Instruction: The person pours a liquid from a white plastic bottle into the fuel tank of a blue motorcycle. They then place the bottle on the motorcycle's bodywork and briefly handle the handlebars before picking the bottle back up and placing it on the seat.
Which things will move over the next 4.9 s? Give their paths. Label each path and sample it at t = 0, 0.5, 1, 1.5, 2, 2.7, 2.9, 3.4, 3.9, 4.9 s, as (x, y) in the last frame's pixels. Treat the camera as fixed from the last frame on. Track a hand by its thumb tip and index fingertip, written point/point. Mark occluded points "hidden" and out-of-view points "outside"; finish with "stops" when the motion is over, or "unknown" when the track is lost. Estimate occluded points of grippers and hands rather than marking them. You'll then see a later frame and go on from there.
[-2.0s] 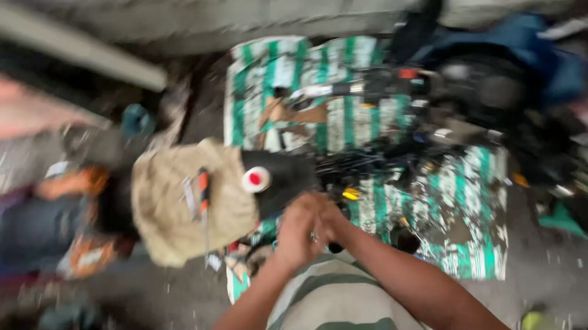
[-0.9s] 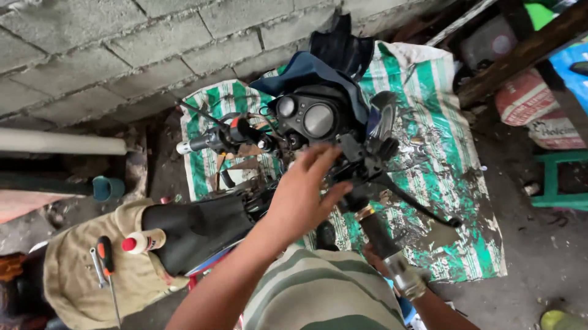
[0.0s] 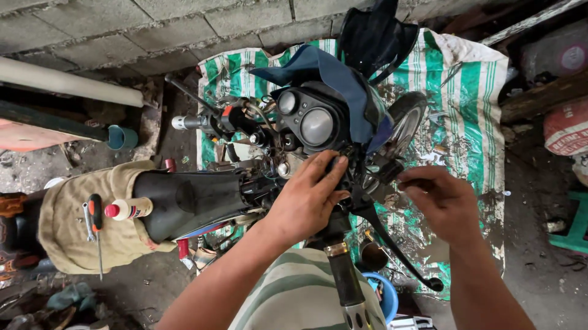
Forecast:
small black reservoir cover: (338, 167) (337, 169) (324, 166) (311, 157) (311, 155) (309, 157) (297, 155) (290, 165) (267, 193) (124, 223)
left hand: (348, 191)/(346, 161) (348, 191)/(344, 159) (325, 176)/(327, 148) (293, 156)/(322, 145) (294, 147)/(325, 151) (299, 156)/(322, 159) (289, 153)/(307, 157) (288, 166)/(296, 162) (267, 191)/(272, 181) (131, 221)/(119, 216)
right hand: (410, 191)/(410, 174) (354, 195)/(355, 161) (349, 199)/(349, 163) (357, 219)/(357, 174) (354, 225)/(363, 182) (343, 217)/(354, 178) (344, 224)/(356, 184) (379, 213)/(368, 195) (406, 277)/(396, 253) (374, 282)/(362, 275)

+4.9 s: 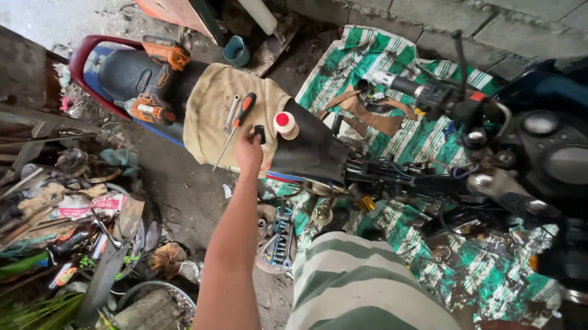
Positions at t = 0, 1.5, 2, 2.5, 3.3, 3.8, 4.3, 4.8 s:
white plastic bottle: (287, 126) (407, 202) outside outside outside outside outside outside
red bottle cap: (282, 119) (415, 199) outside outside outside outside outside outside
left hand: (260, 135)/(251, 125) (394, 217)/(410, 180) outside outside outside outside outside outside

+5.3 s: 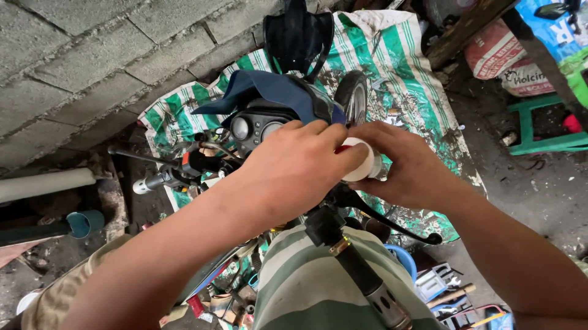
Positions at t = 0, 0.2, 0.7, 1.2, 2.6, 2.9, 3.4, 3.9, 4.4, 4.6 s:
white plastic bottle: (362, 160) (362, 160) (355, 153) (353, 156) (357, 154) (350, 159) (347, 157) (350, 163) stops
red bottle cap: (343, 149) (350, 159) (339, 147) (326, 143) (275, 180) (276, 191) (273, 188) (265, 189) stops
left hand: (334, 166)/(351, 151) (332, 167)/(341, 144) (353, 150)/(321, 145) (328, 169)/(354, 129) (282, 190)/(283, 168) (284, 200)/(282, 178) (281, 194)/(276, 175) (273, 195)/(268, 177) stops
right hand: (348, 185)/(344, 140) (347, 186)/(345, 138) (347, 172)/(337, 128) (336, 178)/(337, 129) (349, 181)/(350, 135) (363, 176)/(337, 141) (362, 166)/(338, 139) (366, 167)/(345, 145) (367, 164)/(342, 147) (364, 162)/(339, 148)

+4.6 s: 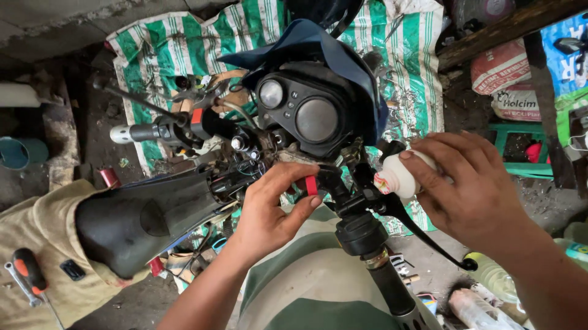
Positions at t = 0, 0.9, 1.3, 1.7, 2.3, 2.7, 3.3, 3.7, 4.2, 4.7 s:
right hand: (421, 175)/(404, 155) (415, 176)/(398, 157) (416, 178)/(399, 161) (415, 179)/(398, 161) (410, 177)/(401, 153) (418, 186)/(417, 148) stops

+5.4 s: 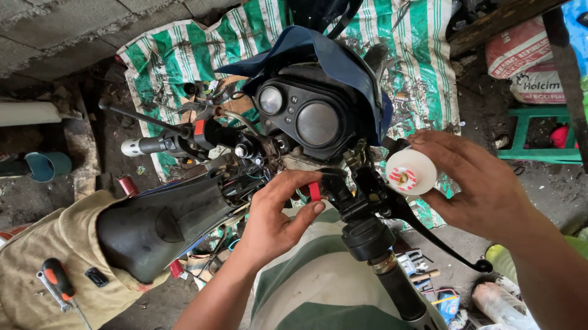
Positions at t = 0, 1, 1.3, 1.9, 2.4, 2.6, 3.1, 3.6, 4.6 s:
white plastic bottle: (411, 171) (407, 172) (407, 172) (407, 174) (404, 175) (404, 175) (404, 175) (403, 175) (453, 168)
red bottle cap: (314, 192) (314, 192) (313, 193) (313, 192) (310, 193) (310, 193) (310, 192) (311, 191) (303, 172)
left hand: (323, 202)/(320, 178) (322, 203)/(320, 178) (322, 202)/(320, 179) (320, 202)/(318, 178) (317, 203)/(316, 180) (317, 204)/(316, 180) (318, 203)/(316, 179) (317, 203)/(315, 177) (299, 168)/(319, 159)
right hand: (415, 182)/(417, 149) (411, 184)/(413, 150) (411, 184)/(412, 150) (414, 182)/(410, 150) (420, 177)/(403, 150) (422, 179)/(403, 151) (421, 183)/(403, 153) (418, 179)/(405, 151) (430, 195)/(469, 137)

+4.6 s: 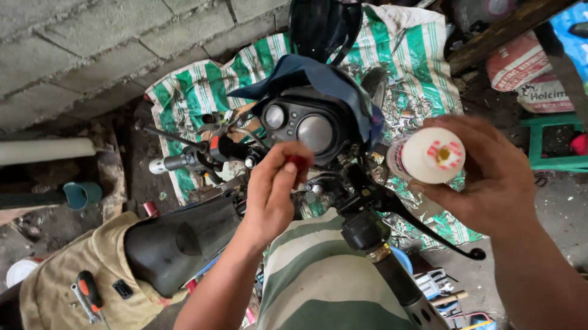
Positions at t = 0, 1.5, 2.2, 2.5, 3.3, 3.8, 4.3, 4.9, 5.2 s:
white plastic bottle: (425, 156) (314, 110) (299, 112) (280, 112) (295, 110) (309, 112) stops
motorcycle handlebar assembly with gauges: (296, 182) (292, 182) (277, 183) (277, 185) (281, 186) (291, 184) (293, 184) stops
left hand: (293, 163)/(310, 155) (336, 125)/(315, 98) (325, 125)/(299, 100) (302, 125)/(271, 92) (321, 125)/(295, 96) (329, 128)/(308, 99) stops
right hand: (410, 182)/(434, 128) (369, 290)/(428, 229) (369, 293)/(396, 240) (371, 289)/(386, 243) (368, 290)/(388, 244) (368, 289)/(397, 246) (367, 289)/(395, 246) (370, 289)/(398, 250) (373, 289)/(398, 252)

